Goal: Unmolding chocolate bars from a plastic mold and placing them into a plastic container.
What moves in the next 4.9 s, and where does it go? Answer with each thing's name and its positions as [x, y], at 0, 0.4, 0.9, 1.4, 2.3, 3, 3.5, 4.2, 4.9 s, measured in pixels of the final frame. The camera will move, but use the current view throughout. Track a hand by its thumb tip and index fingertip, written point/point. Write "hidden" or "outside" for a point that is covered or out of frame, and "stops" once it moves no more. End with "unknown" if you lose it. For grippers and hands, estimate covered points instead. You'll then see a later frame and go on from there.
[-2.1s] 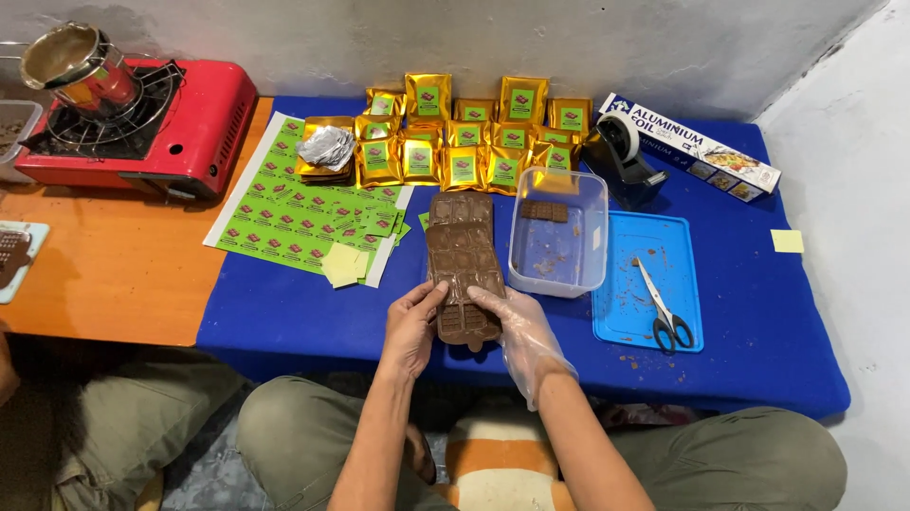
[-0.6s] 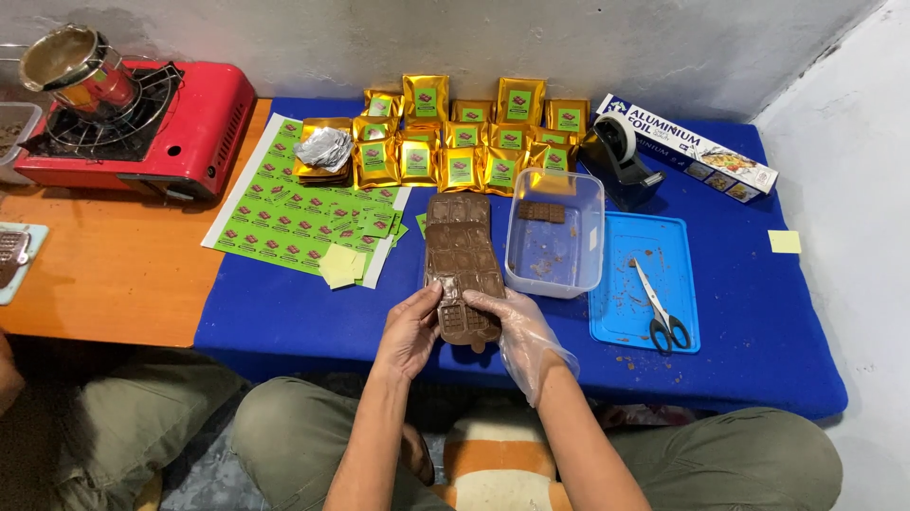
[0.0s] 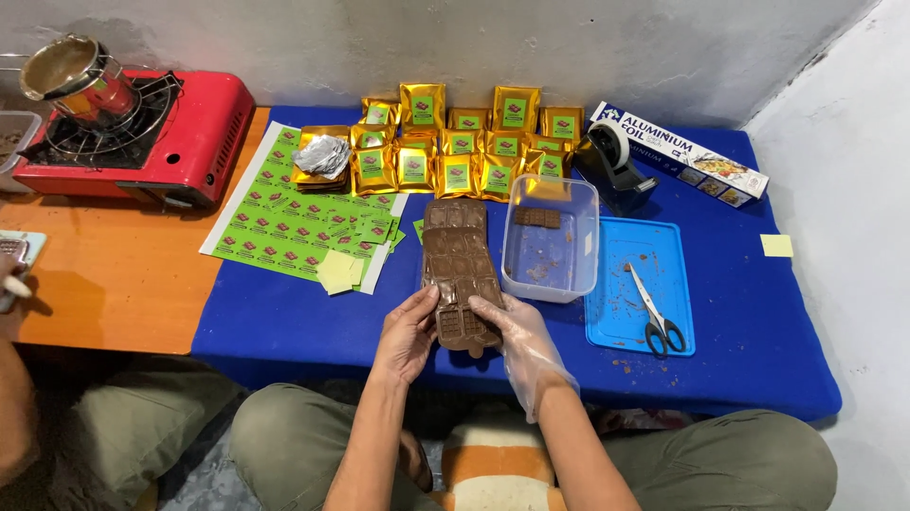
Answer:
black-handled scissors: [653, 312] [653, 312] [653, 312] [653, 312] [653, 312] [653, 312] [652, 311] [674, 298] [662, 306]
small chocolate bar: hidden hidden [451, 289] [448, 287] [464, 294] [546, 319] [593, 313] [620, 279] [650, 250]
left hand: [438, 289]/[438, 287] [439, 294]/[439, 285] [438, 290]/[438, 287] [441, 292]/[438, 284] [433, 285]/[426, 279] [544, 321]/[544, 313] [596, 307]/[591, 305] [633, 287]/[629, 282] [653, 256]/[652, 234]
right hand: [454, 296]/[467, 285] [487, 319]/[496, 300] [445, 298]/[458, 279] [444, 294]/[457, 277] [459, 303]/[471, 286] [553, 335]/[552, 311] [652, 333]/[662, 316] [667, 321]/[667, 300] [647, 330]/[644, 310]

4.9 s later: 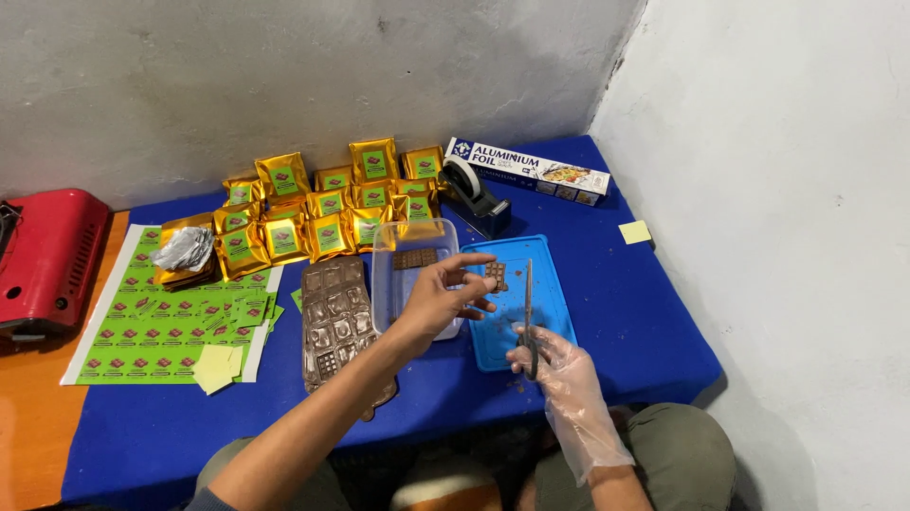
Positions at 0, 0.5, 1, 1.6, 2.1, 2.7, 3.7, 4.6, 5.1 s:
black-handled scissors: [529, 324] [512, 337] stops
left hand: [494, 283]/[496, 260] [486, 273]/[488, 257] [492, 276]/[490, 260] [492, 278]/[491, 263] [489, 279]/[490, 264] [497, 288]/[497, 272] [487, 277]/[480, 270] [488, 281]/[486, 270] [492, 288]/[492, 276]
right hand: [516, 351]/[518, 330] [508, 360]/[497, 340] stops

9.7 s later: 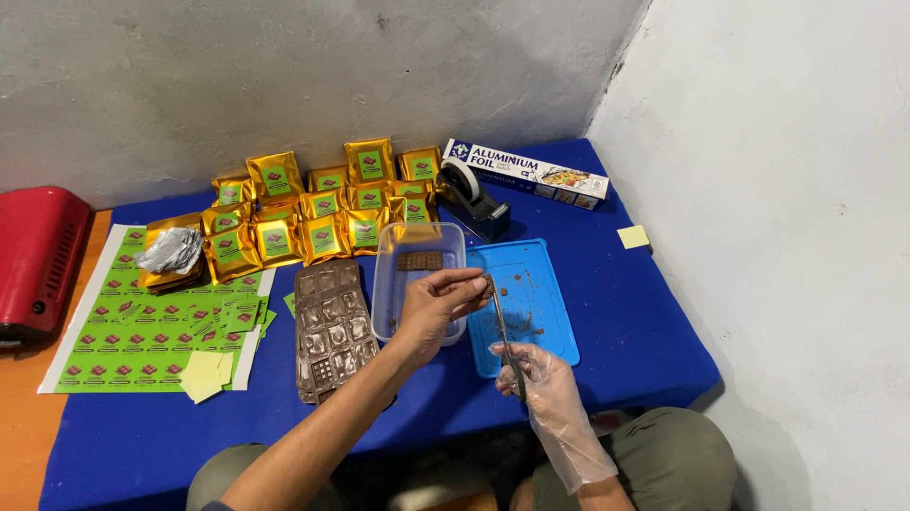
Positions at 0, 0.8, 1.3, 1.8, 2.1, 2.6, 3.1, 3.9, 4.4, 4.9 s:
black-handled scissors: [506, 339] [513, 335] [506, 340] [507, 341] [510, 335] [531, 323] [522, 325] [510, 343] [498, 361] [498, 361]
small chocolate bar: [485, 285] [484, 286] [481, 283] [486, 288] [492, 297] [455, 270] [421, 260] [428, 278] hidden hidden
left hand: [480, 286]/[481, 274] [482, 285]/[485, 271] [480, 286]/[478, 271] [486, 292]/[484, 277] [496, 301]/[495, 286] [452, 269]/[456, 251] [417, 263]/[415, 244] [432, 282]/[428, 260] [409, 271]/[405, 247] [404, 266]/[390, 242]
right hand: [501, 371]/[494, 350] [503, 362]/[498, 345] [498, 373]/[493, 350] [500, 372]/[493, 349] [502, 361]/[497, 345] [538, 355]/[547, 323] [556, 346]/[541, 347] [432, 299]/[426, 266] [455, 260]/[445, 257] [432, 245]/[431, 249]

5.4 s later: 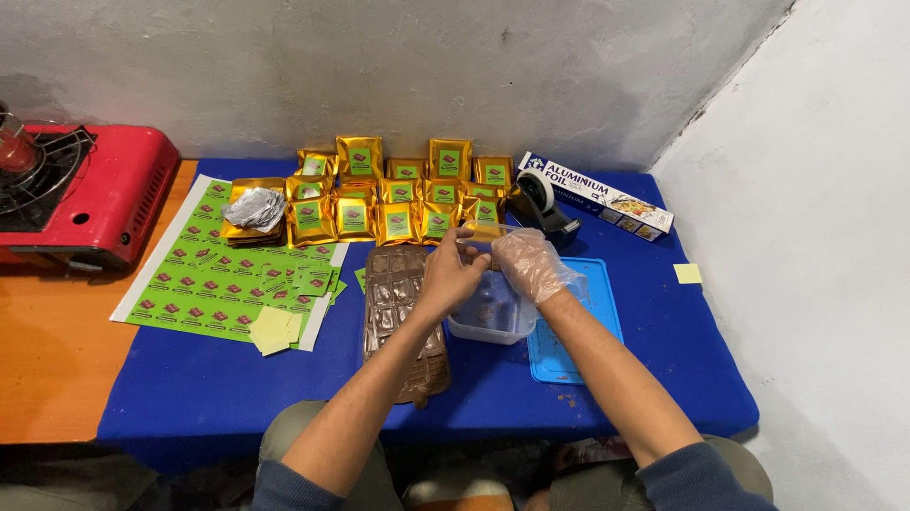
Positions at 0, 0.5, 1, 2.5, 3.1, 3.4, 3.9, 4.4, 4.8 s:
left hand: [487, 259]/[473, 235] [486, 258]/[472, 237] [480, 255]/[474, 232] [407, 342]/[373, 335] [404, 341]/[386, 332] [408, 342]/[386, 333] [410, 343]/[393, 333] stops
right hand: [509, 241]/[504, 254] [507, 243]/[505, 254] [518, 251]/[512, 247] [431, 368]/[435, 355] [411, 351]/[413, 361] [417, 351]/[417, 356] [422, 349]/[420, 352] [414, 342]/[417, 345] [413, 345]/[411, 351]

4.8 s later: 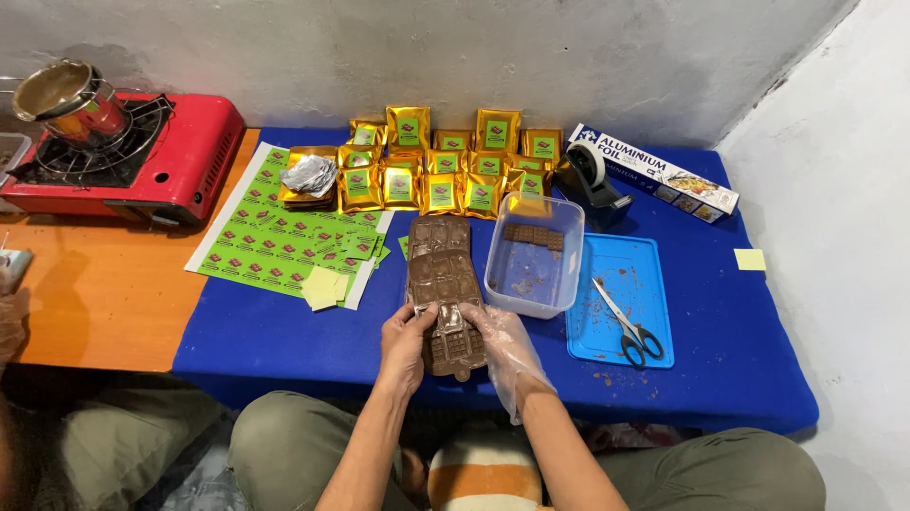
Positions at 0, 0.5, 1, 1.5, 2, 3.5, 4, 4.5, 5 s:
small chocolate bar: hidden hidden hidden hidden hidden hidden hidden [497, 297] [610, 296]
left hand: [441, 305]/[433, 296] [443, 303]/[432, 295] [447, 304]/[435, 296] [443, 303]/[432, 296] [444, 302]/[433, 295] [446, 300]/[433, 290] [445, 302]/[430, 289] [439, 298]/[412, 285] [465, 300]/[408, 290]
right hand: [446, 303]/[445, 311] [446, 305]/[446, 310] [450, 301]/[448, 304] [449, 309]/[451, 306] [451, 309]/[451, 299] [452, 329]/[449, 294] [450, 330]/[441, 283] [467, 334]/[484, 278] [625, 293]/[602, 282]

